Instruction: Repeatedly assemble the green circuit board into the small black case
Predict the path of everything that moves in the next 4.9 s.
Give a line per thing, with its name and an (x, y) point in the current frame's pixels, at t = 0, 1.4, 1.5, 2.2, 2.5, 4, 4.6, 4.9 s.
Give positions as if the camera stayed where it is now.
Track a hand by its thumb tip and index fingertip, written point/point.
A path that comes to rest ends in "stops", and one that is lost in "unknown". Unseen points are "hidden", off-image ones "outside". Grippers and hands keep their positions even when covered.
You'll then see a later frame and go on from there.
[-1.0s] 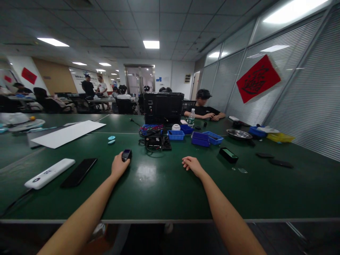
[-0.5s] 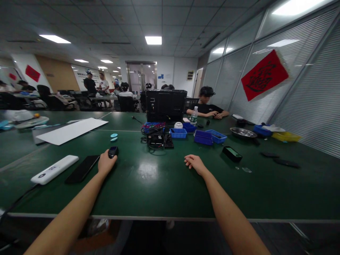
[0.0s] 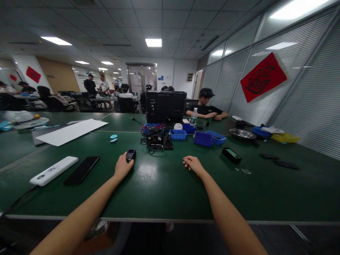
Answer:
small black case: (131, 156) (184, 156) (191, 155) (202, 149) (192, 151) (181, 162) stops
left hand: (133, 159)/(127, 152) (168, 156)/(168, 154) (167, 156)/(167, 154) (170, 157)/(171, 157) (172, 158)/(173, 157) (179, 169)/(180, 164) (181, 171)/(184, 166) (178, 168)/(180, 160)
right hand: (185, 161)/(183, 160) (184, 162)/(188, 152) (189, 160)/(195, 152) (200, 152)/(208, 147) (199, 150)/(193, 150) (196, 155)/(199, 155) (197, 155)/(200, 156) (192, 161)/(192, 155)

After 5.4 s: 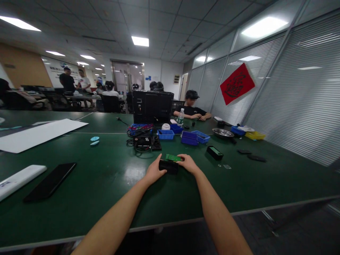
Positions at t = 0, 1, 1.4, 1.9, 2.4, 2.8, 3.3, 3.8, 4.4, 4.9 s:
small black case: (168, 167) (167, 165) (167, 165) (167, 165) (167, 165) (181, 156) (178, 154) (178, 155) (174, 159) (160, 160)
green circuit board: (173, 158) (168, 160) (168, 160) (168, 161) (166, 162) (182, 154) (176, 157) hidden hidden hidden
right hand: (178, 162)/(177, 156) (173, 164)/(170, 157) (173, 164)/(171, 157) (173, 165)/(171, 159) (170, 163)/(170, 159) (182, 155)/(186, 155) (181, 161)/(182, 155) (181, 159)/(182, 153) (181, 154)/(179, 153) (166, 162)/(164, 160)

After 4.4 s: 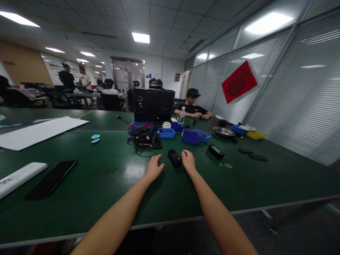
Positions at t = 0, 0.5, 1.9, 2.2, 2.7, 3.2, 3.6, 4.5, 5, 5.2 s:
small black case: (175, 158) (162, 159) (113, 155) (90, 154) (98, 155) (135, 156) (157, 155) (182, 152) (188, 144) (172, 152)
left hand: (163, 164)/(162, 155) (168, 165)/(159, 151) (115, 160)/(108, 151) (95, 159)/(88, 157) (103, 159)/(96, 156) (137, 160)/(130, 153) (161, 163)/(153, 152) (164, 166)/(164, 156) (165, 166)/(165, 157) (166, 165)/(162, 153)
right hand: (183, 153)/(181, 151) (168, 161)/(165, 159) (175, 157)/(174, 156) (174, 157)/(174, 157) (174, 157)/(173, 157) (173, 157)/(172, 157) (173, 157)/(172, 157) (181, 157)/(187, 155) (188, 146)/(186, 148) (178, 151)/(173, 156)

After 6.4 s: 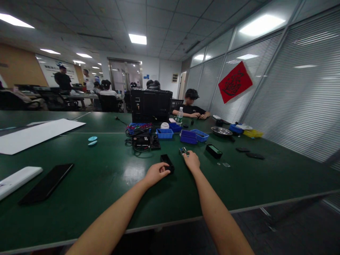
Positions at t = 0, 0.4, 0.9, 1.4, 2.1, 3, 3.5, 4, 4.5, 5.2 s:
small black case: (167, 163) (167, 163) (168, 163) (167, 165) (165, 164) (165, 164) (165, 163) (164, 163) (178, 155) (174, 155)
green circuit board: (184, 152) (185, 152) (186, 152) (172, 157) (173, 148) (165, 159) (165, 159) (164, 161) (179, 153) (171, 157)
left hand: (170, 172)/(169, 167) (169, 171)/(169, 167) (169, 173)/(171, 165) (164, 168)/(158, 152) (162, 168)/(158, 153) (161, 168)/(156, 152) (161, 168)/(156, 152) (162, 169)/(156, 152) (160, 166)/(155, 153) (160, 166)/(156, 153)
right hand: (184, 154)/(187, 152) (186, 154)/(188, 151) (186, 154)/(191, 152) (176, 161)/(174, 154) (178, 152)/(177, 147) (170, 164)/(168, 156) (171, 163)/(169, 157) (169, 165)/(168, 155) (178, 155)/(182, 153) (176, 160)/(178, 152)

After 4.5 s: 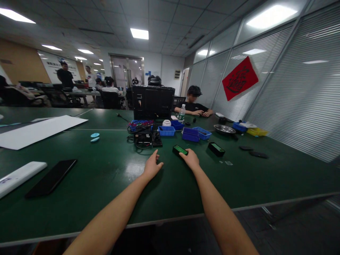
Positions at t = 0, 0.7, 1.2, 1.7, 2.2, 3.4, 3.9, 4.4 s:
small black case: (180, 152) (176, 153) (171, 153) (170, 156) (164, 156) (126, 156) (97, 155) (104, 154)
green circuit board: (181, 150) (173, 154) hidden hidden hidden hidden hidden hidden
left hand: (162, 163)/(157, 150) (162, 163)/(158, 150) (162, 163)/(158, 150) (160, 162)/(158, 151) (165, 163)/(161, 152) (128, 161)/(121, 153) (101, 159)/(91, 155) (109, 158)/(98, 154)
right hand: (180, 153)/(184, 151) (177, 157)/(180, 149) (169, 160)/(169, 152) (176, 152)/(175, 149) (167, 154)/(169, 146) (172, 153)/(171, 155) stops

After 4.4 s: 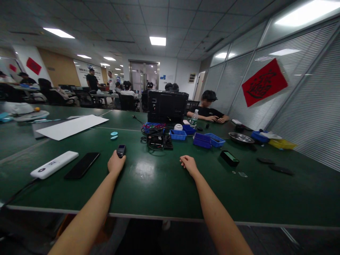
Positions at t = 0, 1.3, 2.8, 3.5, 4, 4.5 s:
small black case: (122, 151) (175, 160) (176, 159) (176, 160) stops
left hand: (125, 155)/(117, 151) (178, 168)/(172, 155) (176, 166)/(175, 158) (176, 168)/(176, 160) stops
right hand: (181, 158)/(180, 159) (182, 156)/(181, 156) (181, 155)/(177, 158) (192, 160)/(196, 154) (193, 157)/(198, 155) (196, 155)/(199, 156)

